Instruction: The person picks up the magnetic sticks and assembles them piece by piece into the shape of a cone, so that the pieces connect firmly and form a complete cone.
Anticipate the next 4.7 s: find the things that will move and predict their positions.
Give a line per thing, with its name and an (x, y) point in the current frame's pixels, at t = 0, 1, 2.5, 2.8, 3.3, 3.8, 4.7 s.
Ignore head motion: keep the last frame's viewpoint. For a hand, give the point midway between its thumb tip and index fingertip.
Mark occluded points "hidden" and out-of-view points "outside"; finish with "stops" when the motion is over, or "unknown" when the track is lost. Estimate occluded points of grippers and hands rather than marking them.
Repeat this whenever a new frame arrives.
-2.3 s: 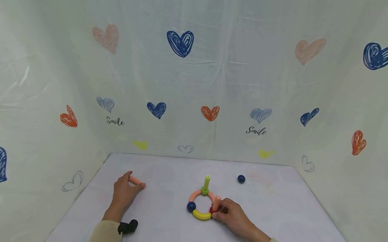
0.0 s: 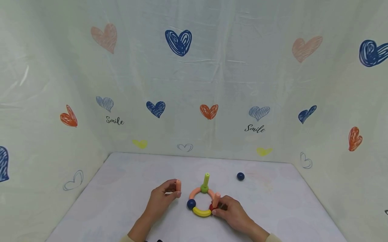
pink magnetic stick: (178, 187) (192, 194) stops
dark blue magnetic ball: (241, 176) (241, 176) (241, 176) (241, 176) (241, 176) (235, 174) (209, 172)
left hand: (177, 189) (192, 197) (192, 207) stops
right hand: (210, 211) (210, 212) (240, 177) (241, 175) (240, 177) (233, 175) (206, 174)

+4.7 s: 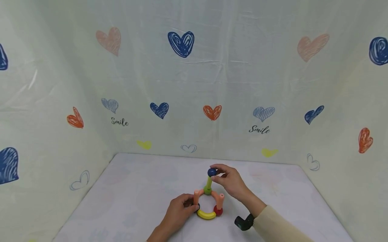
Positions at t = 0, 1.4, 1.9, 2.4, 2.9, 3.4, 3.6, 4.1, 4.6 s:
dark blue magnetic ball: (212, 173) (206, 182) (206, 183) (206, 183) (206, 183) (207, 183) (209, 185) stops
left hand: (197, 205) (198, 205) (198, 204) (198, 204) (201, 194) (207, 185) (210, 186) (210, 187) (204, 196)
right hand: (209, 175) (202, 184) (202, 185) (203, 185) (214, 190) (217, 202) (215, 202) (212, 200) (213, 206)

